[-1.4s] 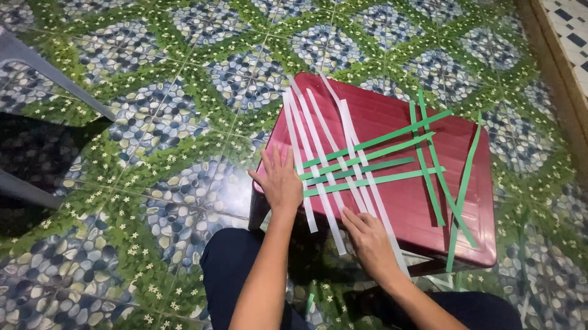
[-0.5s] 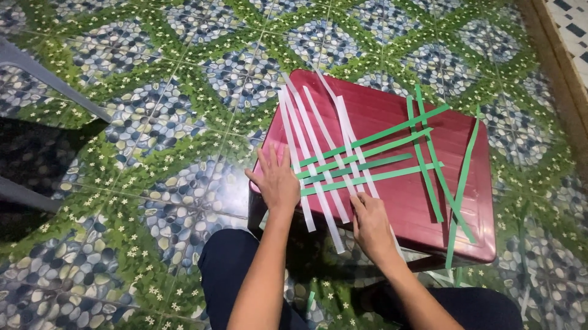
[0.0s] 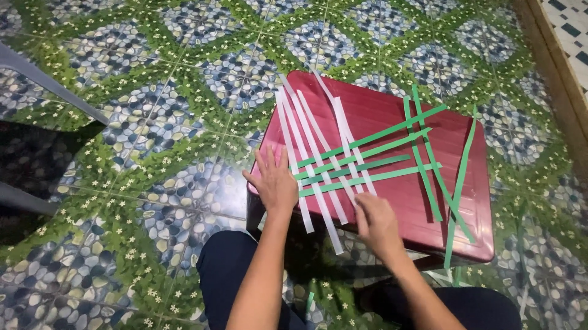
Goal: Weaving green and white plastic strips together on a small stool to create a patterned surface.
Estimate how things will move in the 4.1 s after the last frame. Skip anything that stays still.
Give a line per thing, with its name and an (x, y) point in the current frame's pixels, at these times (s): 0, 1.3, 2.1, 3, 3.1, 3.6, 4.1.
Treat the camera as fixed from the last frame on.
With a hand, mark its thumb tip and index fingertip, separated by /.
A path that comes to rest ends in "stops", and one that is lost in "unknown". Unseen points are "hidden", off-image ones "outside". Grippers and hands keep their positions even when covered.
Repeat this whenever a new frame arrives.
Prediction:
long white plastic strip: (370, 187) (368, 185) (370, 186) (370, 187) (370, 187) (375, 197) (377, 201)
right hand: (356, 209)/(354, 199) (357, 196)/(361, 190) (358, 200)/(366, 199) (368, 199)/(375, 196) (369, 197)/(374, 194) (376, 188)/(381, 161) (372, 183)/(354, 142)

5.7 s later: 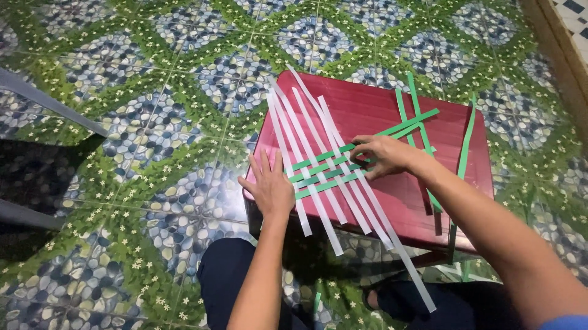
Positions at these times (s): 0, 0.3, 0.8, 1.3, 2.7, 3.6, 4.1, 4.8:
woven green and white strip lattice: (326, 171) (326, 171) (326, 171) (326, 170) (326, 174) (336, 176) stops
long white plastic strip: (375, 202) (375, 202) (376, 201) (375, 201) (379, 201) (376, 218) stops
left hand: (281, 175)/(279, 153) (281, 175)/(279, 153) (281, 176)/(280, 156) (284, 175)/(286, 171) (284, 177)/(288, 178) (298, 160)/(301, 165) stops
right hand: (367, 177)/(354, 158) (366, 174)/(356, 162) (366, 171)/(355, 160) (366, 171)/(358, 161) (366, 169)/(347, 156) (377, 190)/(362, 171) stops

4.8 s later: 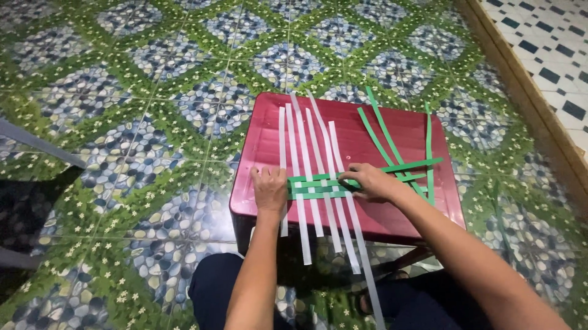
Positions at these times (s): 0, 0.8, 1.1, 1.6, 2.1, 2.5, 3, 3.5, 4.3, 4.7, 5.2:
green plastic strip: (388, 159) (389, 158) (388, 158) (387, 159) (389, 136) (384, 127) (405, 164) (412, 158) (401, 146) (399, 142) (391, 146)
long green plastic strip: (398, 156) (398, 156) (396, 152) (395, 151) (390, 141) (411, 146) (401, 150) stops
left hand: (278, 177)/(282, 179) (273, 167)/(279, 168) (295, 165)/(308, 158) (342, 187)/(356, 171) (322, 186)/(328, 172) (320, 180)/(320, 170) (316, 175)/(322, 164) (331, 170)/(338, 162) (352, 144)/(332, 130) (350, 150)/(331, 133) (344, 147)/(318, 135)
right hand: (354, 196)/(341, 180) (381, 161)/(382, 150) (378, 156)/(385, 150) (380, 156)/(380, 150) (375, 131)/(377, 128) (362, 123)/(355, 114) (372, 163)/(366, 156) (389, 151)/(385, 144) (378, 141)/(368, 135) (380, 144)/(365, 136) (373, 147)/(359, 142)

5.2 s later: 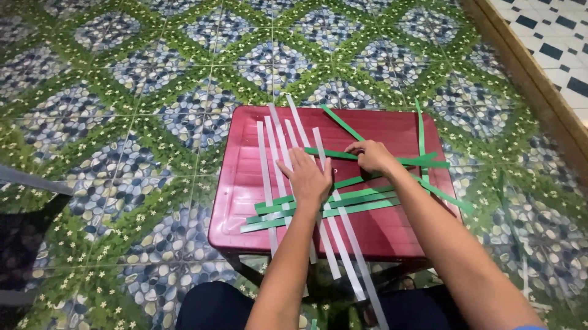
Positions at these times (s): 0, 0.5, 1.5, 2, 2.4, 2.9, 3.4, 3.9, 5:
green plastic strip: (377, 159) (383, 150) (368, 158) (361, 162) (361, 164) (357, 162) (360, 165) (363, 166) (365, 168)
left hand: (329, 160)/(301, 149) (296, 175)/(286, 156) (286, 174)/(289, 161) (291, 172)/(295, 161) (291, 173)/(295, 162) (294, 182)/(280, 157) (287, 175)/(270, 154) (296, 164)/(277, 154) (301, 160)/(290, 161)
right hand: (361, 156)/(346, 152) (356, 154)/(346, 151) (334, 165)/(331, 161) (311, 168)/(315, 163) (318, 166)/(319, 162) (299, 174)/(298, 166) (302, 174)/(302, 166) stops

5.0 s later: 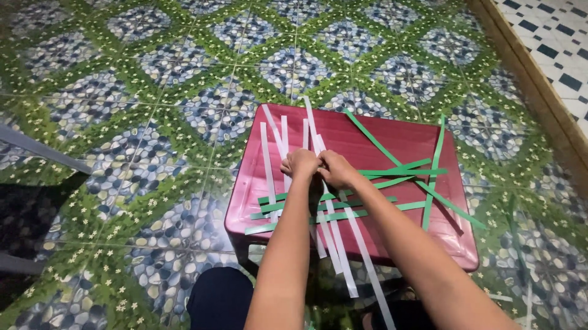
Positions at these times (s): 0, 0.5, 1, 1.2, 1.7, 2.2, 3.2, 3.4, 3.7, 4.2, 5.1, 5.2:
green plastic strip: (379, 172) (370, 170) (375, 169) (375, 168) (374, 165) (376, 172) (353, 150) (353, 150) (352, 150) (349, 149) (354, 152) (354, 151)
left hand: (318, 159)/(307, 160) (309, 165)/(308, 150) (292, 171)/(292, 146) (292, 175)/(298, 156) (279, 175)/(270, 151) (291, 176)/(302, 161) (284, 174)/(289, 161) (283, 172)/(287, 160) (282, 175)/(285, 161) (274, 177)/(268, 156) (281, 189)/(290, 176) (282, 190)/(290, 176)
right hand: (319, 171)/(320, 163) (316, 172)/(316, 166) (317, 177)/(316, 166) (317, 174)/(313, 164) (317, 175)/(311, 163) (309, 180)/(304, 167) (294, 182)/(292, 172) (300, 181)/(296, 173) (296, 187)/(293, 173) (294, 187)/(289, 174) (298, 177)/(295, 174) (297, 177)/(296, 175)

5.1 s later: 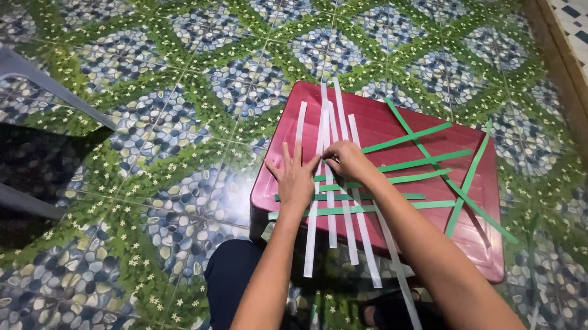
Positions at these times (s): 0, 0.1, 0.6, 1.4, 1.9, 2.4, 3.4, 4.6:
green plastic strip: (390, 143) (390, 142) (394, 149) (387, 153) (386, 152) (386, 154) (365, 153) (357, 156)
left hand: (309, 170)/(319, 159) (309, 172)/(319, 158) (307, 170)/(312, 156) (304, 171)/(305, 150) (306, 175)/(312, 158) (304, 172)/(312, 158) (302, 165)/(289, 150) (306, 160)/(298, 155)
right hand: (325, 161)/(323, 157) (325, 160)/(324, 158) (325, 158)/(323, 154) (328, 163)/(329, 147) (365, 149)/(361, 135) (440, 149)/(449, 138) (414, 150)/(406, 143) (407, 151)/(400, 144)

